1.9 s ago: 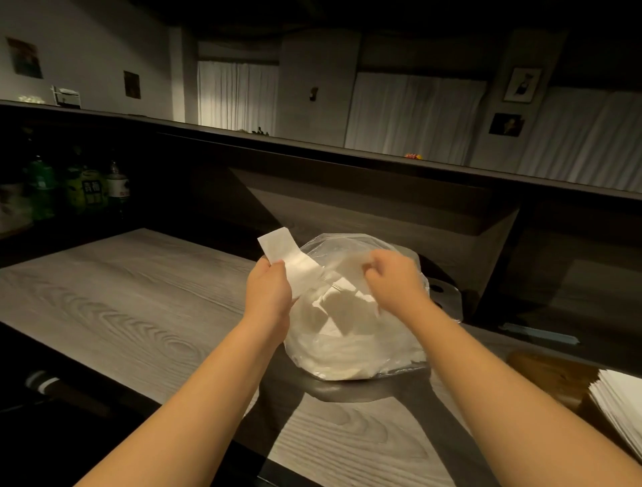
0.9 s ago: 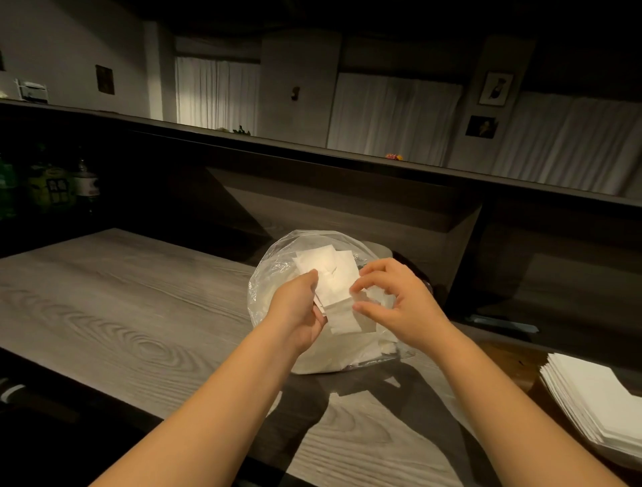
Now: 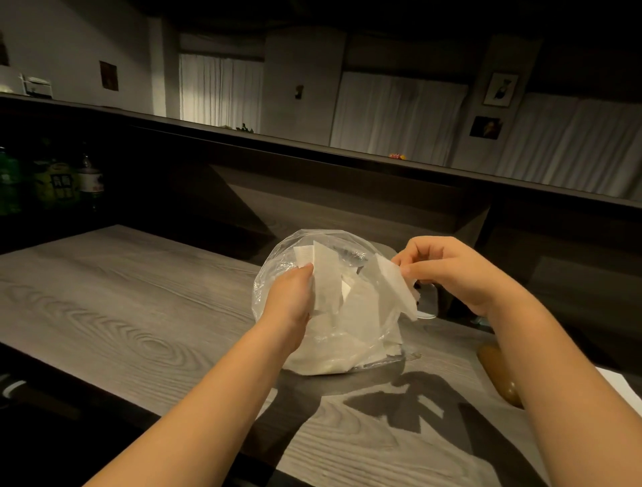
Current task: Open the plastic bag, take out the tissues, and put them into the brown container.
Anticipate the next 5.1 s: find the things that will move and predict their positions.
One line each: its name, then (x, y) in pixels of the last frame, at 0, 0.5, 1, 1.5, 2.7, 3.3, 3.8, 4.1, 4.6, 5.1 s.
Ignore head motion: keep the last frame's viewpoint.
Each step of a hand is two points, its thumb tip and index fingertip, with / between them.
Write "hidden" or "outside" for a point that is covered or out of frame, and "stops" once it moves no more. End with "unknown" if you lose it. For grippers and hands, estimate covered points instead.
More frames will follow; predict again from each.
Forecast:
stack of white folded tissues: (325, 280) (348, 300) (351, 302) (352, 302) (280, 267) (287, 261) (346, 291) (272, 267) (271, 264) (376, 303)
left hand: (309, 266)/(323, 268) (337, 286)/(347, 290) (339, 304)/(347, 291) (337, 300)/(351, 294) (291, 272)/(288, 261) (287, 259)/(285, 248) (348, 270)/(353, 274) (272, 260)/(270, 251) (272, 259)/(270, 255) (372, 291)/(383, 286)
right hand: (398, 275)/(398, 275) (367, 272)/(364, 275) (367, 289)/(352, 271) (379, 245)/(361, 262) (330, 297)/(339, 283) (379, 235)/(385, 216) (355, 254)/(348, 256) (354, 292)/(331, 274) (343, 252)/(334, 251) (410, 271)/(397, 267)

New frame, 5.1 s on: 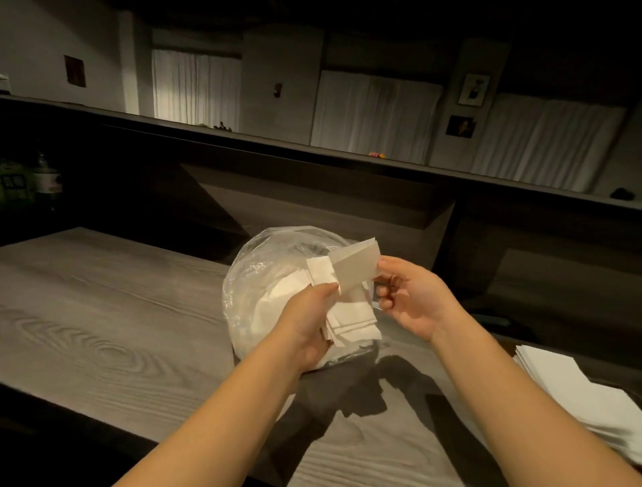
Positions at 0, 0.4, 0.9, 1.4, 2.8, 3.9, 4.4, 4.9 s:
stack of white folded tissues: (344, 299) (389, 320) (407, 338) (393, 333) (412, 373) (416, 356) (418, 360) (414, 354)
left hand: (339, 287)/(350, 281) (385, 305)/(391, 297) (418, 328)/(412, 318) (386, 319)/(383, 319) (421, 362)/(422, 360) (388, 341)/(390, 309) (416, 373)/(426, 322) (414, 371)/(405, 305)
right hand: (376, 266)/(365, 262) (421, 285)/(410, 290) (413, 312)/(414, 304) (410, 384)/(404, 358) (421, 327)/(420, 336) (430, 350)/(435, 335) (407, 373)/(422, 323) (411, 370)/(430, 320)

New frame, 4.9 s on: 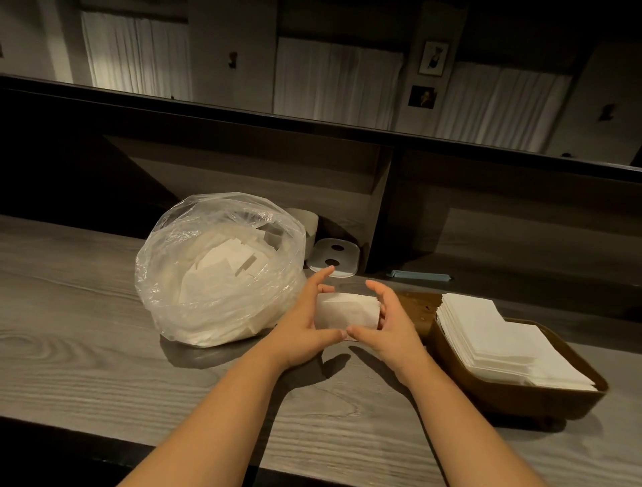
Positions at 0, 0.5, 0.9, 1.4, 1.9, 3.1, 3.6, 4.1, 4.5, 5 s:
stack of white folded tissues: (347, 313) (344, 315) (437, 265) outside (580, 363) hidden hidden hidden hidden (534, 346)
stack of white folded tissues: hidden hidden hidden hidden hidden hidden (215, 260) (226, 251) (245, 201) (321, 263)
left hand: (346, 329)/(335, 265) (338, 304)/(321, 260) (398, 275)/(396, 235) (534, 289)/(511, 259) (497, 302)/(482, 275) (176, 261)/(189, 229) (172, 253)/(187, 227) (177, 237)/(190, 219) (191, 225)/(193, 206) (308, 239)/(314, 235)
right hand: (345, 329)/(364, 279) (354, 301)/(356, 292) (416, 237)/(419, 221) (587, 262)/(581, 262) (538, 318)/(547, 291) (235, 249)/(248, 229) (214, 272)/(231, 259) (243, 253)/(247, 247) (260, 184)/(261, 184) (342, 229)/(339, 229)

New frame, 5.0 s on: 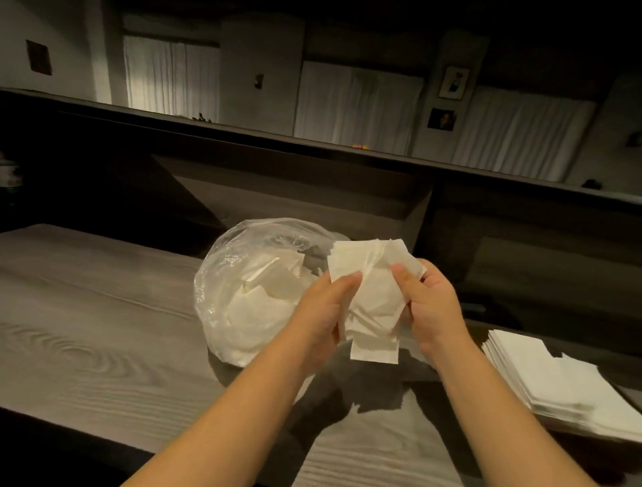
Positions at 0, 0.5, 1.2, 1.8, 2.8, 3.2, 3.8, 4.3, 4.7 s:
stack of white folded tissues: (372, 293) (386, 338) (380, 349) (366, 331) (392, 371) (376, 355) (385, 352) (374, 348) (373, 339)
left hand: (363, 270)/(366, 264) (367, 306)/(374, 305) (368, 306)/(386, 323) (355, 311)/(347, 305) (393, 361)/(398, 339) (375, 343)/(384, 334) (386, 332)/(389, 312) (354, 296)/(383, 315) (369, 318)/(373, 311)
right hand: (395, 261)/(390, 260) (413, 312)/(413, 308) (383, 318)/(389, 317) (410, 337)/(408, 327) (427, 290)/(425, 292) (434, 282)/(445, 267) (407, 305)/(405, 319) (372, 326)/(387, 332) (399, 328)/(401, 317)

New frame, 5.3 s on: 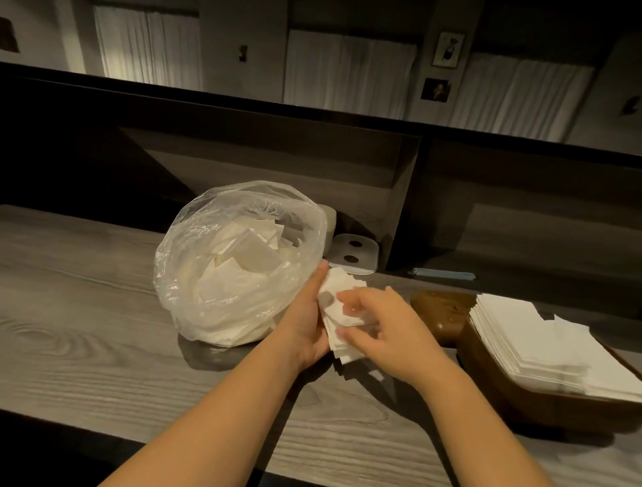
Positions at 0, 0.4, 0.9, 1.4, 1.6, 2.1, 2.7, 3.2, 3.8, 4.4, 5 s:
stack of white folded tissues: (344, 313) (351, 307) (374, 307) (378, 315) (378, 312) (376, 309) (374, 312) (375, 313) (372, 312) stops
left hand: (333, 266)/(360, 285) (357, 283)/(358, 277) (373, 309)/(358, 257) (374, 347)/(365, 260) (356, 321)/(361, 266) (375, 335)/(366, 260) (353, 313)/(354, 257) (365, 336)/(370, 274) (351, 310)/(354, 300) (367, 331)/(360, 260) (352, 312)/(357, 291)
right hand: (340, 327)/(332, 307) (348, 300)/(356, 295) (372, 313)/(389, 278) (366, 331)/(394, 275) (380, 317)/(399, 280) (364, 335)/(396, 271) (375, 324)/(397, 274) (371, 331)/(383, 299) (369, 321)/(388, 297) (363, 333)/(385, 278) (362, 340)/(377, 320)

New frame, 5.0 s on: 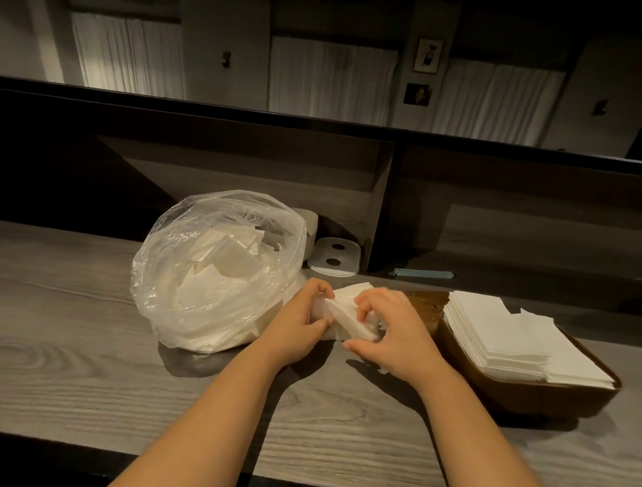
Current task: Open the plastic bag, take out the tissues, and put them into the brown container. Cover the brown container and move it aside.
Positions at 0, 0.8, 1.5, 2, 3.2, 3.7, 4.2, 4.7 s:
stack of white folded tissues: (347, 312) (345, 313) (346, 316) (389, 270) (555, 344) (541, 345) stops
brown container lid: (430, 309) (430, 309) (430, 309) (430, 309) (430, 309) (430, 309) (452, 299) (471, 244)
left hand: (331, 314)/(335, 293) (323, 311)/(325, 282) (331, 317)/(329, 278) (386, 264)/(383, 251) (525, 315)/(499, 276) (520, 336)/(493, 301) (428, 285)/(414, 281) (447, 228)/(423, 228)
right hand: (341, 341)/(355, 321) (356, 332)/(367, 327) (355, 320)/(369, 288) (378, 239)/(389, 224) (545, 304)/(537, 268) (509, 327)/(493, 302) (498, 280)/(494, 287) (524, 229)/(524, 231)

